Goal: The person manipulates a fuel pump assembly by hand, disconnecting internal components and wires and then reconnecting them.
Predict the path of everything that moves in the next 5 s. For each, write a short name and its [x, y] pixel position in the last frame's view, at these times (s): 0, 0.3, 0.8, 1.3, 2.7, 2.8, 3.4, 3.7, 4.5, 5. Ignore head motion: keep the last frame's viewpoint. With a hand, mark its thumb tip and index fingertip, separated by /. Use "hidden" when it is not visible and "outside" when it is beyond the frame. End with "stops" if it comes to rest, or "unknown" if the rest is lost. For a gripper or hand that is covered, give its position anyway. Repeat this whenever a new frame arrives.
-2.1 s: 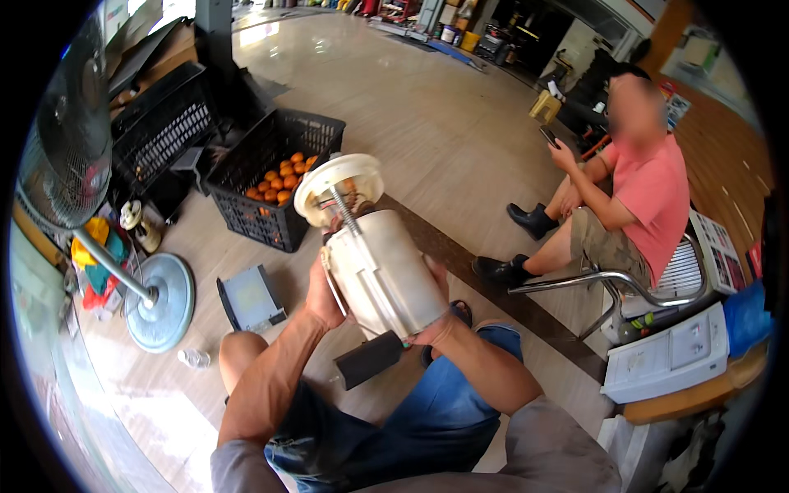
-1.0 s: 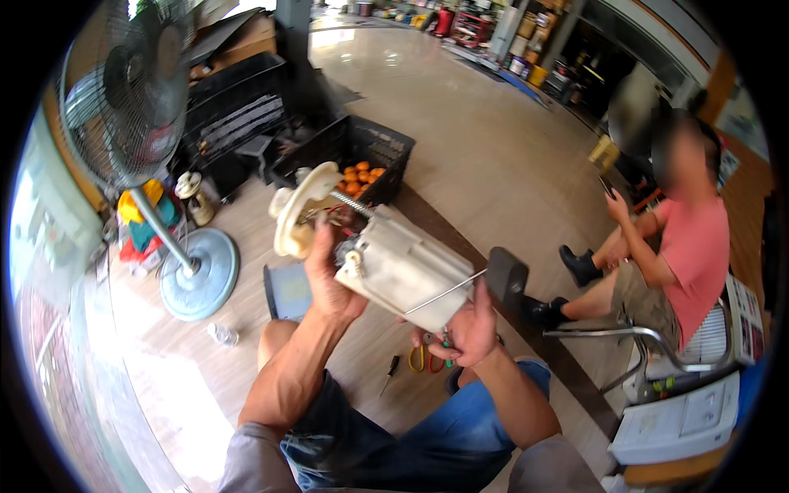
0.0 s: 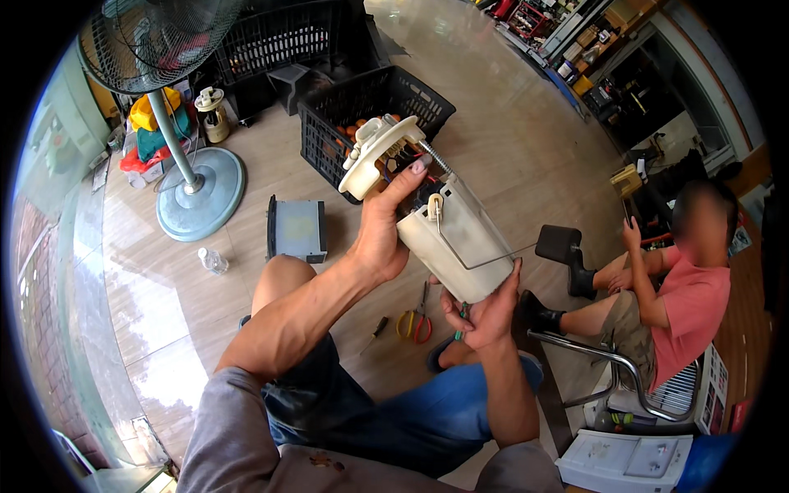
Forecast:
white fuel pump assembly: [438, 216] [436, 213] [429, 211] [421, 207] [425, 201] [425, 202] [418, 197] [434, 209] [414, 205] [426, 209]
green-handled screwdriver: [462, 319] [460, 316] [452, 310] [449, 309] [469, 305] [468, 305] [491, 269] [486, 256] [468, 251] [478, 254]
left hand: [419, 166]/[422, 161] [424, 164]/[424, 162] [428, 167]/[423, 161] [423, 162]/[415, 149] [432, 173]/[424, 156] [437, 178]/[427, 157] [447, 189]/[431, 160] [469, 220]/[454, 184] [447, 220]/[434, 193] [454, 224]/[444, 201]
right hand: [522, 255]/[452, 247] [520, 251]/[445, 249] [508, 246]/[435, 248] [494, 244]/[432, 248] [498, 251]/[473, 278] [496, 250]/[470, 277] [488, 253]/[476, 262] [475, 249]/[487, 236] [450, 247]/[450, 241] [468, 242]/[462, 244]

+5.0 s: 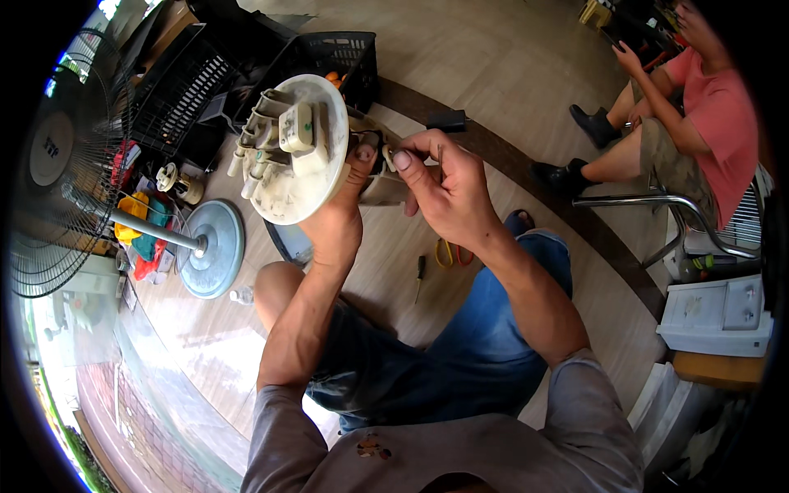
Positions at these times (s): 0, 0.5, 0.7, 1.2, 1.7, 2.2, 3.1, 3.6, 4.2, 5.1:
white fuel pump assembly: [335, 154] [333, 154] [334, 154] [334, 146] [333, 134] [328, 134] [324, 136] [353, 153] [359, 158] [403, 164]
green-handled screwdriver: [423, 161] [413, 161] [411, 162] [400, 150] [395, 144] [394, 141] [395, 149] [443, 164] hidden hidden
left hand: [370, 149]/[350, 134] [367, 149]/[343, 133] [366, 151]/[344, 134] [364, 138]/[342, 123] [359, 122]/[338, 110] [353, 120]/[335, 107] [344, 125]/[329, 112] [344, 130]/[327, 104] [353, 135]/[345, 105] [357, 166]/[373, 114]
right hand: [398, 157]/[402, 161] [389, 165]/[393, 161] [385, 171]/[391, 161] [382, 158]/[387, 150] [375, 143]/[382, 146] [375, 143]/[388, 146] [375, 149]/[393, 154] [419, 162]/[438, 164] [388, 211]/[423, 134] [402, 195]/[432, 127]

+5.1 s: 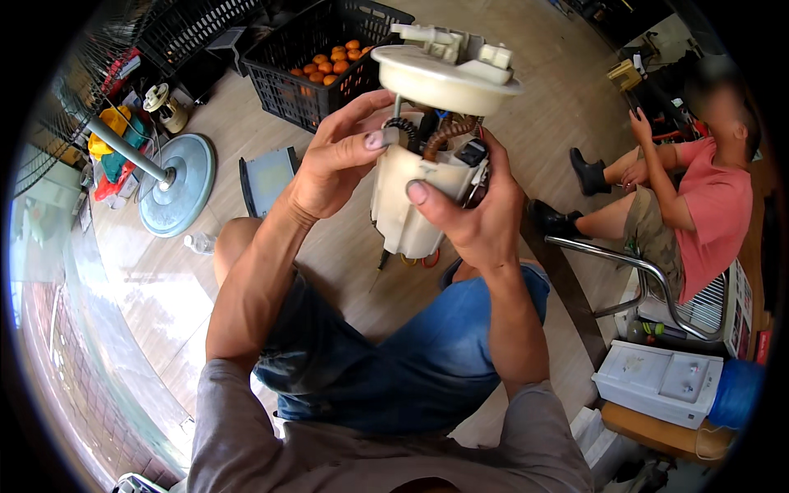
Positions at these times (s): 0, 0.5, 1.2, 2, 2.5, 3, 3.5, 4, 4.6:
white fuel pump assembly: [425, 154] [431, 153] [425, 154] [415, 157] [410, 153] stops
left hand: [383, 141]/[408, 93] [411, 189]/[417, 109] [402, 207]/[410, 115] [394, 230]/[403, 126] [393, 220]/[408, 126] [387, 198]/[398, 121] [387, 187]/[404, 121] stops
right hand: [416, 186]/[461, 127] [422, 198]/[464, 126] [408, 218]/[469, 130] [391, 222]/[466, 135] [394, 216]/[463, 132] [393, 205]/[454, 128] [384, 210]/[454, 131] [389, 206]/[454, 128] [388, 204]/[455, 131]

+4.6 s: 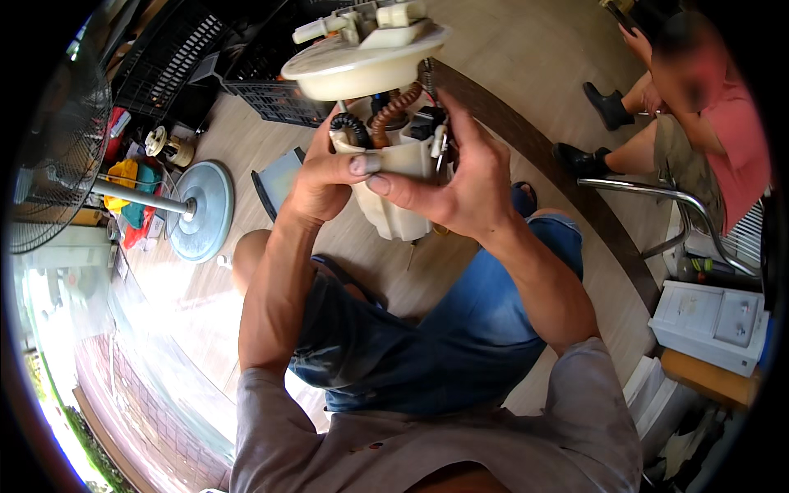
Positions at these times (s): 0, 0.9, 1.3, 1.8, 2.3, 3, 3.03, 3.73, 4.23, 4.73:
white fuel pump assembly: [385, 129] [392, 125] [380, 132] [387, 128] [385, 134] [388, 132] [389, 134] [363, 150] [325, 130] [300, 136]
left hand: [368, 164]/[385, 93] [397, 154]/[390, 87] [374, 152]/[370, 94] [367, 153]/[365, 99] [367, 142]/[368, 98] [371, 139]/[369, 97] [372, 140]/[370, 97] [360, 154]/[352, 102] [301, 112]/[311, 94] [250, 130]/[291, 96]
right hand: [377, 186]/[430, 92] [395, 171]/[423, 86] [387, 173]/[412, 97] [384, 177]/[409, 105] [377, 174]/[412, 108] [381, 174]/[415, 108] [381, 174]/[415, 109] [365, 177]/[390, 110] [454, 195]/[457, 176] [378, 213]/[433, 139]

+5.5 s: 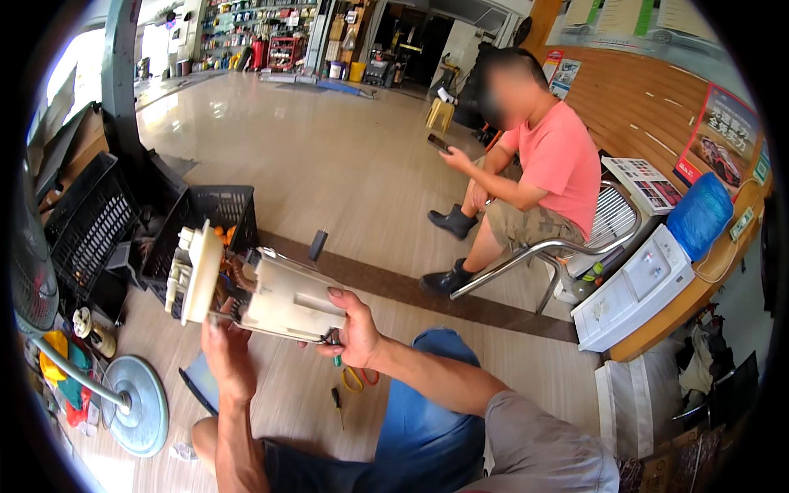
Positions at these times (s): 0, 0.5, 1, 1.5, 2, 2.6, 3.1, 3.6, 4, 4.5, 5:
white fuel pump assembly: [265, 292] [287, 298] [287, 279] [308, 268] [313, 280] [295, 296] [294, 294] [278, 288] [270, 293] [272, 293] [284, 298]
green-handled screwdriver: [337, 352] [359, 350] [350, 355] [360, 358] [359, 370] [362, 358] [364, 353] [350, 352] [350, 357] [352, 359] [359, 352]
left hand: [217, 325]/[217, 290] [231, 331]/[221, 295] [245, 300]/[245, 301] [266, 290]/[260, 265] [281, 295]/[273, 274] [266, 298]/[256, 290] [252, 302]/[250, 294] [230, 297]/[231, 285] [226, 302]/[225, 292] [228, 302]/[225, 292] [244, 305]/[245, 309]
right hand: [331, 290]/[300, 300] [357, 284]/[327, 295] [362, 276]/[325, 289] [370, 271]/[311, 300] [372, 281]/[312, 312] [367, 284]/[326, 304] [358, 278]/[318, 307] [346, 277]/[306, 306] [342, 282]/[305, 307] [342, 285]/[304, 313] [346, 284]/[315, 320]

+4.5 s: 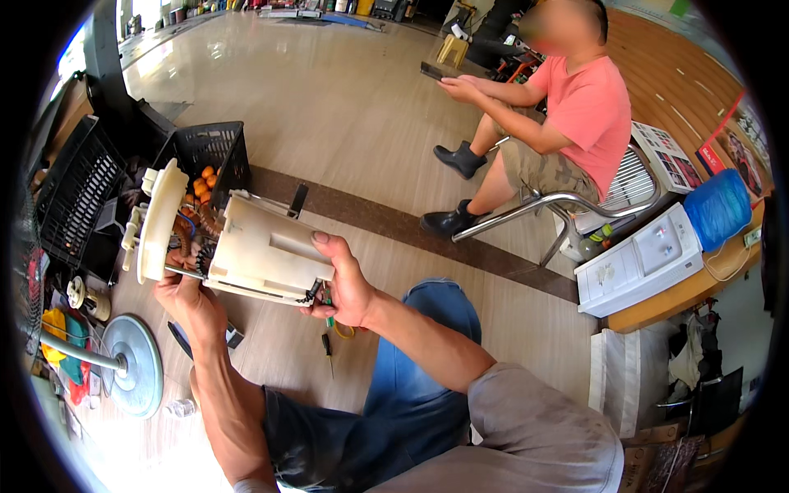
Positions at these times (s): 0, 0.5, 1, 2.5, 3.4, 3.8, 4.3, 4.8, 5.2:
white fuel pump assembly: [240, 244] [254, 248] [243, 245] [252, 241] [254, 261] [250, 267] [244, 273] stops
green-handled screwdriver: [330, 318] [339, 310] [333, 314] [338, 327] [342, 340] [346, 339] stops
left hand: [193, 257]/[190, 247] [212, 259]/[213, 263] [199, 258]/[205, 257] [221, 247]/[219, 260] [221, 269]/[144, 234] [216, 279]/[149, 245] [203, 278]/[135, 258] [180, 277]/[126, 262] [181, 267]/[122, 264]
right hand: [319, 232]/[277, 264] [325, 231]/[290, 271] [316, 230]/[284, 275] [335, 223]/[278, 274] [332, 236]/[278, 292] [334, 234]/[280, 287] [331, 234]/[274, 286] [330, 235]/[275, 280] [325, 235]/[272, 295]

